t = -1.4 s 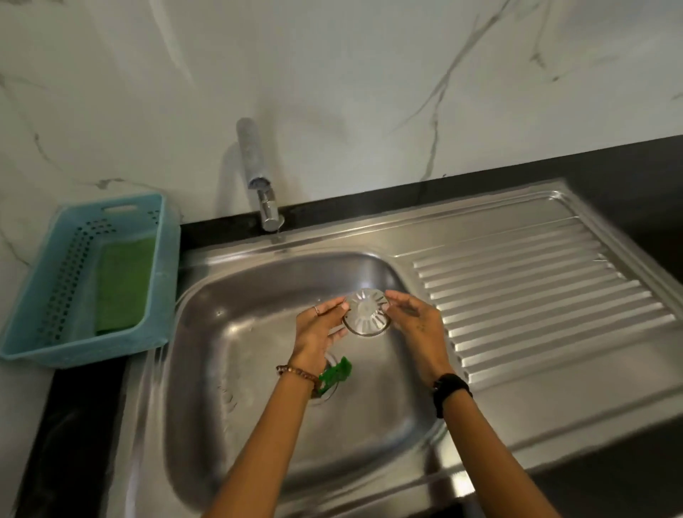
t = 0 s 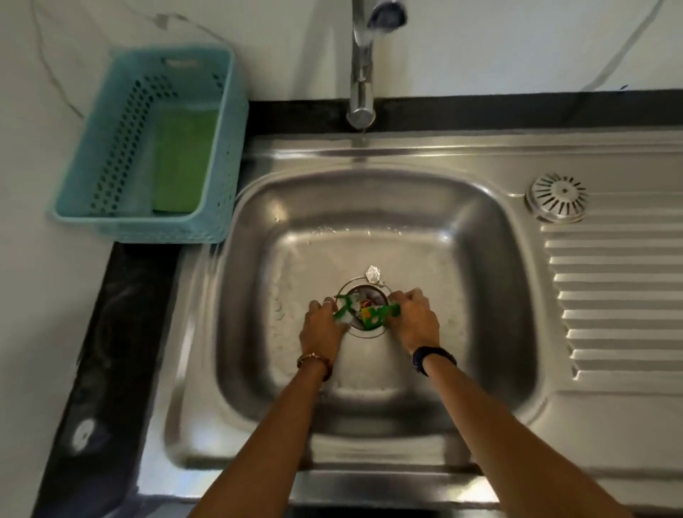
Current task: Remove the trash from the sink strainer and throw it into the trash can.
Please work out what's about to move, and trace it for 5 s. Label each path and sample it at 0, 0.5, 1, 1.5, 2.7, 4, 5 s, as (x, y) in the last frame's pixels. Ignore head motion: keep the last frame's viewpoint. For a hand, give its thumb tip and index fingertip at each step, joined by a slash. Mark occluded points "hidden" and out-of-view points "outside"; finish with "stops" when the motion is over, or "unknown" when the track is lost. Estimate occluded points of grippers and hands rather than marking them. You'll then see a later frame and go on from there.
green and yellow wrapper: (376, 314) (373, 305) outside outside outside stops
pale green wrapper scrap: (345, 308) (350, 302) (251, 516) outside outside outside hidden
small green scrap: hidden hidden hidden hidden hidden (336, 284) outside
silver foil scrap: (372, 274) (372, 274) (372, 274) (372, 274) (372, 274) (348, 282) outside
left hand: (348, 322)/(336, 309) (338, 321)/(336, 321) outside outside outside (317, 314)/(313, 319) outside
right hand: (390, 309)/(392, 301) (387, 317)/(387, 311) outside outside outside (342, 290)/(349, 299) outside

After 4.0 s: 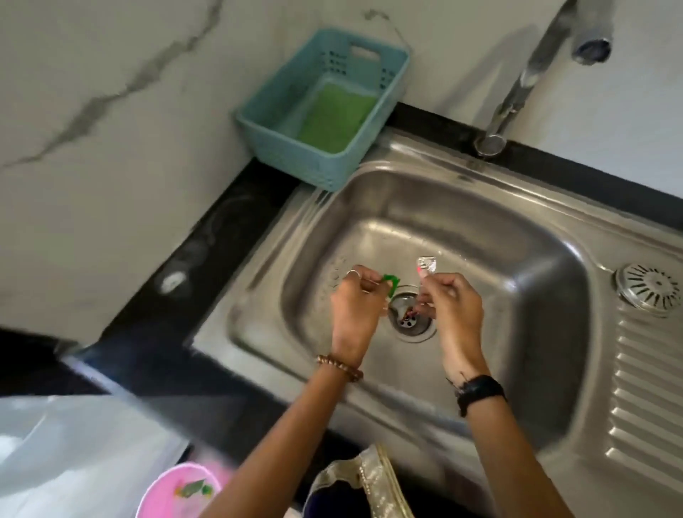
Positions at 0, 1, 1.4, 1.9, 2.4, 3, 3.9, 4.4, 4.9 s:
small green scrap: (391, 283) (187, 516) (222, 500) (222, 500) (222, 500) (222, 500) (222, 500) (222, 500) hidden
silver foil scrap: (426, 266) outside hidden hidden hidden hidden hidden hidden hidden
orange-brown wrapper scrap: (409, 314) (409, 314) (409, 314) (409, 314) (409, 314) (404, 302) outside outside hidden
left hand: (388, 281)/(383, 282) outside outside (109, 495)/outside (405, 291)/(414, 291) (398, 298)/(397, 296) outside outside outside
right hand: (422, 267)/(422, 279) outside outside outside (463, 292)/(458, 295) (423, 309)/(417, 308) outside outside outside

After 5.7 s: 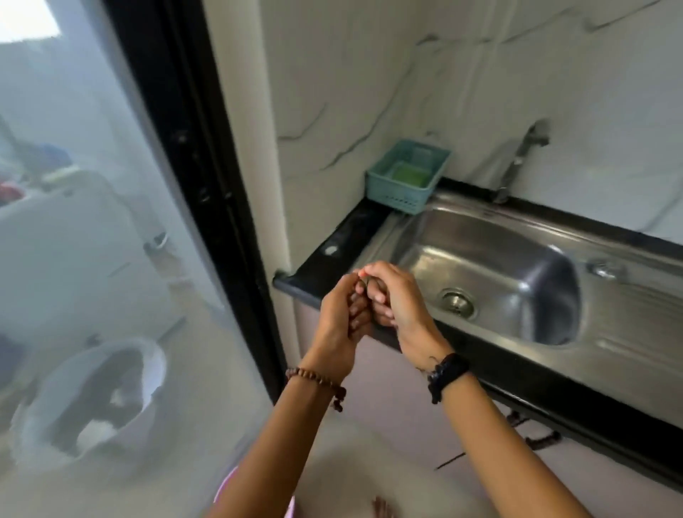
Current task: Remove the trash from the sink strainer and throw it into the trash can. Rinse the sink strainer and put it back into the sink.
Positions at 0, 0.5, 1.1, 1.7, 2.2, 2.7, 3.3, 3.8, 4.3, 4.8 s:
round metal sink strainer: (606, 269) (606, 269) (607, 265) (510, 229) (497, 226) (487, 235) (484, 232) (482, 236) (495, 231) (495, 231)
left hand: (361, 275)/(360, 297) (520, 230)/(534, 238) (594, 259)/(598, 258) (504, 225)/(499, 225) (489, 221)/(488, 223) (481, 235)/(483, 236) (477, 222)/(483, 233) (473, 240)/(477, 238) (485, 230)/(487, 228) (485, 232)/(487, 229)
right hand: (364, 266)/(361, 284) (535, 224)/(528, 227) (593, 268)/(622, 261) (537, 189)/(541, 186) (503, 179)/(506, 180) (496, 231)/(500, 224) (491, 241)/(488, 235) (495, 236)/(495, 225) (522, 186)/(518, 187) (515, 168)/(503, 173)

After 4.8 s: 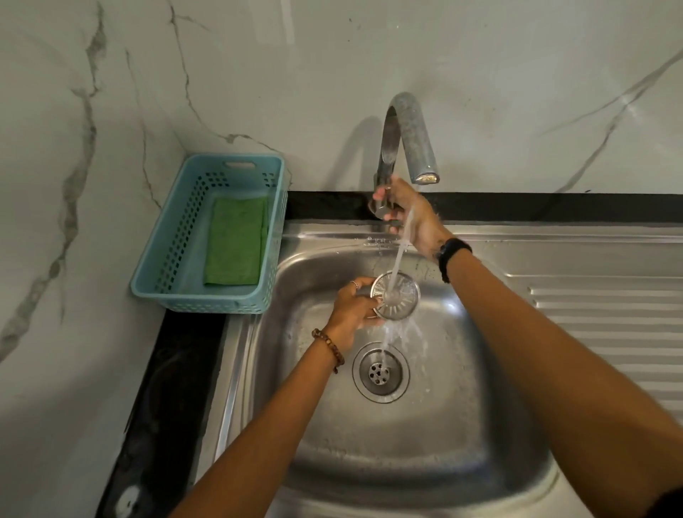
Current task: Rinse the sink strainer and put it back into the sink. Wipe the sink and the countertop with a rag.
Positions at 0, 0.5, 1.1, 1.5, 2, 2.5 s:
round metal sink strainer: (394, 296) (373, 336) (380, 373) (376, 371) stops
left hand: (381, 303)/(380, 286) (362, 341)/(362, 320) (355, 413)/(367, 370) (360, 362)/(362, 358) (228, 275)/(209, 242) (223, 268)/(191, 235)
right hand: (388, 182)/(373, 196) (385, 336)/(384, 327) (396, 380)/(397, 373) (380, 364)/(381, 358) (241, 225)/(231, 218) (237, 243)/(242, 226)

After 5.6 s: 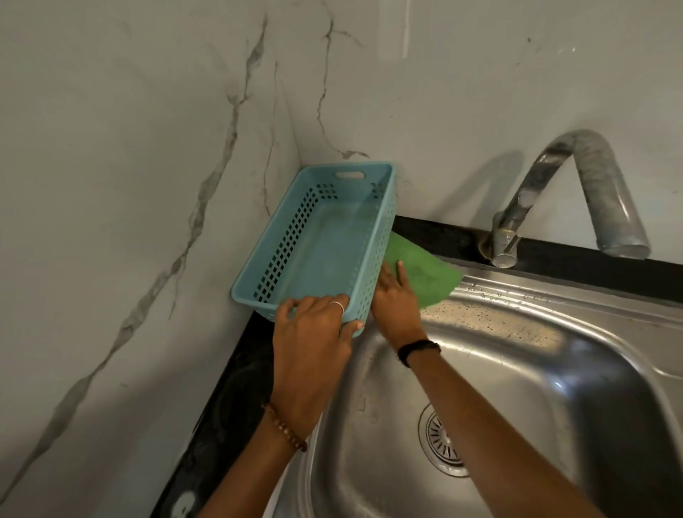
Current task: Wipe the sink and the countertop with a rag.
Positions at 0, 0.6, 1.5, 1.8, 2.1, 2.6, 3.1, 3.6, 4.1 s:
green rag: (419, 272) (566, 308) (461, 279) (619, 322) (551, 319) (472, 299) (665, 366) outside outside
left hand: (356, 332)/(344, 313) (399, 327)/(383, 281) (427, 335)/(384, 264) (424, 340)/(387, 265) (423, 343)/(389, 266) (414, 336)/(392, 271) (576, 365)/(563, 300) (626, 356)/(621, 303) (596, 335)/(609, 298)
right hand: (367, 291)/(365, 260) (536, 331)/(531, 287) (447, 300)/(430, 273) (585, 348)/(578, 305) (507, 326)/(512, 285) (471, 317)/(466, 282) outside/(677, 333) outside outside

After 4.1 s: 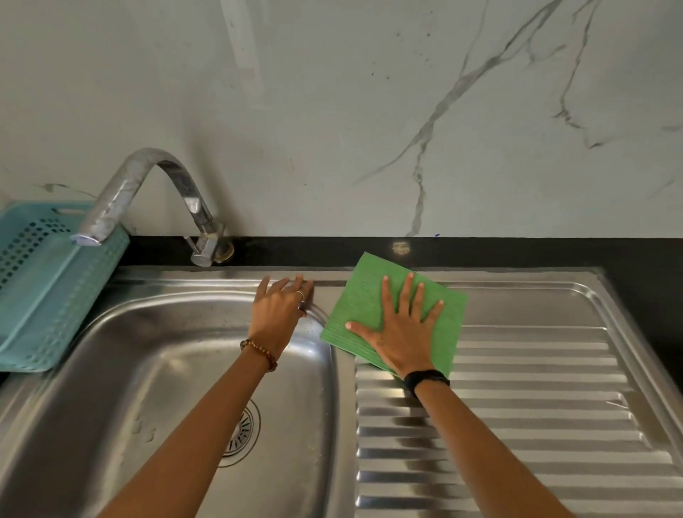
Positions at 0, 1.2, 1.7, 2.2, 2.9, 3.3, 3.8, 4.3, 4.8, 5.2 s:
green rag: (396, 315) (475, 327) (386, 324) (544, 322) (514, 320) (603, 314) (654, 412) (610, 357) (417, 355) (368, 357)
left hand: (303, 306)/(308, 273) (352, 339)/(327, 281) (352, 333)/(331, 283) (475, 348)/(437, 291) (508, 383)/(457, 310) (562, 402)/(509, 323) (565, 419)/(517, 330) (506, 423)/(444, 338) (426, 433)/(345, 364) (424, 435)/(348, 384)
right hand: (348, 322)/(388, 275) (445, 319)/(448, 289) (344, 319)/(345, 287) (520, 316)/(514, 288) (487, 316)/(481, 286) (580, 309)/(594, 279) (625, 401)/(627, 359) (583, 342)/(587, 314) (393, 354)/(394, 321) (347, 373)/(331, 345)

